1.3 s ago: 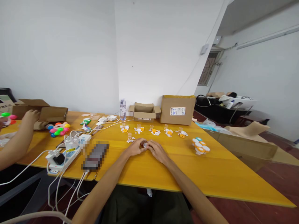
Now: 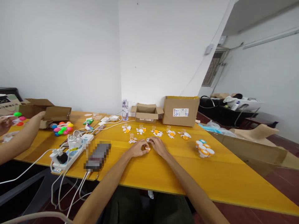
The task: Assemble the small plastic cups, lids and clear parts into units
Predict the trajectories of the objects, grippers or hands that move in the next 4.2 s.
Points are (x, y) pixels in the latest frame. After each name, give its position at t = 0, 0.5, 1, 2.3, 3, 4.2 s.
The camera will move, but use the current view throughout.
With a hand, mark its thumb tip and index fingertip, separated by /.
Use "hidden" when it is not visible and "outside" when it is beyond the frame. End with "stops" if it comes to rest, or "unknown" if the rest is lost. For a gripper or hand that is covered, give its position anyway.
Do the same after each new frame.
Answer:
white round lid: (148, 140) (142, 138) stops
left hand: (148, 151)/(148, 150) (147, 149)/(147, 151) (147, 147)/(146, 150) (146, 147)/(147, 149) (146, 147)/(146, 149) (144, 143)/(145, 145)
right hand: (149, 141)/(147, 143) (148, 143)/(145, 143) (147, 147)/(147, 149) (146, 151)/(146, 147) (146, 150)/(146, 147) (145, 150)/(146, 149)

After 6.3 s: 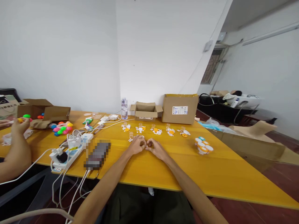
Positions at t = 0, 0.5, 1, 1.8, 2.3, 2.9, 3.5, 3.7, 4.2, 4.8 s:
small clear plastic cup: hidden (146, 144) (147, 144) (149, 141) (147, 138) hidden hidden hidden hidden hidden
right hand: (145, 149)/(146, 146) (146, 146)/(146, 147) (146, 146)/(147, 149) (149, 142)/(149, 143) (146, 140)/(146, 141) (148, 143)/(147, 143) (145, 147)/(146, 146) stops

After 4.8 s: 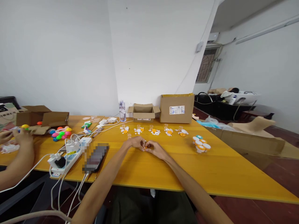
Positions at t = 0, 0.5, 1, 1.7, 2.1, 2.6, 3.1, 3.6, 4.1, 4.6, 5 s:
orange plastic ring: (144, 147) (144, 148) (144, 148) (144, 148) (144, 148) (143, 148) (143, 147) (144, 145) (147, 143) (148, 142) (145, 138)
left hand: (144, 153)/(142, 149) (141, 145)/(139, 146) (140, 141)/(143, 141) (141, 142)/(144, 145) (136, 144)/(139, 146) (144, 151)/(145, 145) (144, 149)/(145, 146) (144, 148)/(146, 144) (146, 148)/(147, 142) (144, 149)/(145, 151) (145, 149)/(147, 152)
right hand: (143, 150)/(144, 149) (144, 149)/(144, 149) (144, 148)/(146, 149) (147, 145)/(147, 147) (146, 145)/(146, 148) (144, 146)/(143, 149) (147, 148)/(142, 150) (147, 146)/(143, 146) (147, 142)/(149, 143) (149, 142)/(148, 142) (142, 139)/(141, 139)

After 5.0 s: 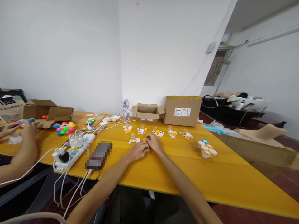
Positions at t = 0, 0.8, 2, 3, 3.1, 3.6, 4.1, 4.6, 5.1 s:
left hand: (148, 150)/(149, 153) (147, 146)/(149, 148) (149, 145)/(150, 149) (148, 145)/(150, 148) stops
right hand: (145, 139)/(144, 139) (147, 147)/(145, 145) (145, 149)/(146, 147) stops

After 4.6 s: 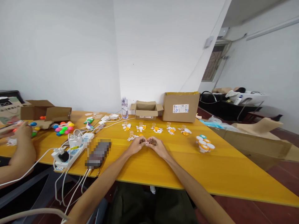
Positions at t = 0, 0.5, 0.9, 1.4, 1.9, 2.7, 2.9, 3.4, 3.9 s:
left hand: (147, 142)/(148, 144) (147, 142)/(148, 144) (145, 140)/(145, 142) (136, 132)/(135, 136) (137, 134)/(137, 137) (139, 135)/(140, 138) (139, 135)/(139, 137) (132, 130)/(132, 133) (130, 131)/(131, 132)
right hand: (144, 144)/(146, 143) (145, 144)/(146, 143) (147, 143)/(146, 144) (149, 143)/(148, 144) (144, 139)/(142, 140) (140, 136)/(139, 139) (141, 137)/(139, 139) (142, 141)/(138, 141) (142, 138)/(140, 139)

